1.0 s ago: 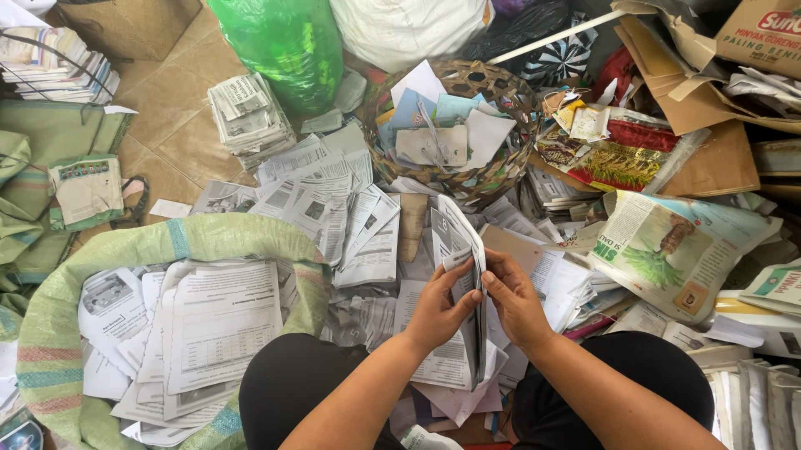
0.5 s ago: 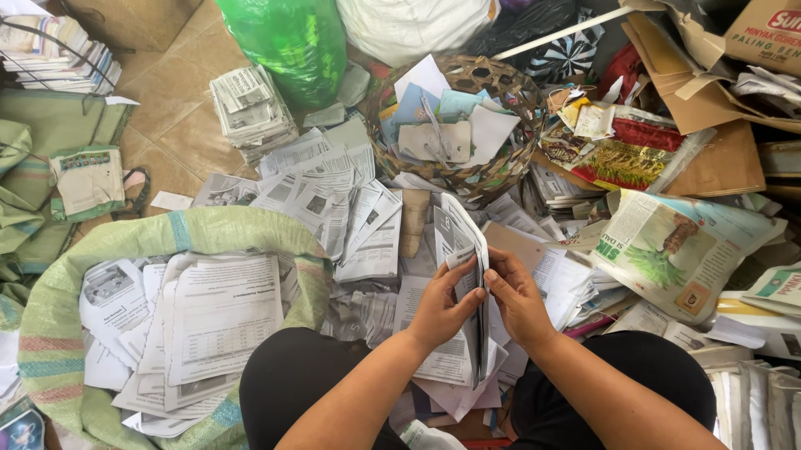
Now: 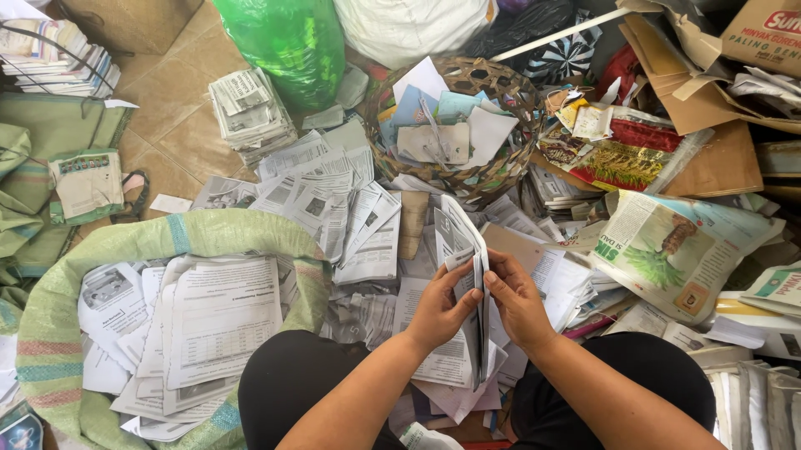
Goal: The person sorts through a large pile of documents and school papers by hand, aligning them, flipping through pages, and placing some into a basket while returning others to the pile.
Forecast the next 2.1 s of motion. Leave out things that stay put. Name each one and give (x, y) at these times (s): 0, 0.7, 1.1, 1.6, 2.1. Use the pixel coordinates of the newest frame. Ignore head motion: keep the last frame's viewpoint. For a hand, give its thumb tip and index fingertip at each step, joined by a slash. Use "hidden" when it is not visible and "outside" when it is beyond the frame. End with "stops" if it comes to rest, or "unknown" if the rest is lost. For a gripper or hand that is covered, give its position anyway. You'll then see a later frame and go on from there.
stapled booklet of printed pages: (467, 280) (467, 283) (472, 288) (507, 255) (495, 294)
left hand: (481, 294)/(478, 261) (477, 292)/(479, 274) (464, 275)/(467, 268) (394, 242)/(383, 231) (448, 270)/(441, 266)
right hand: (490, 273)/(482, 252) (473, 281)/(479, 253) (499, 257)/(492, 253) (598, 223)/(595, 216) (545, 249)/(539, 249)

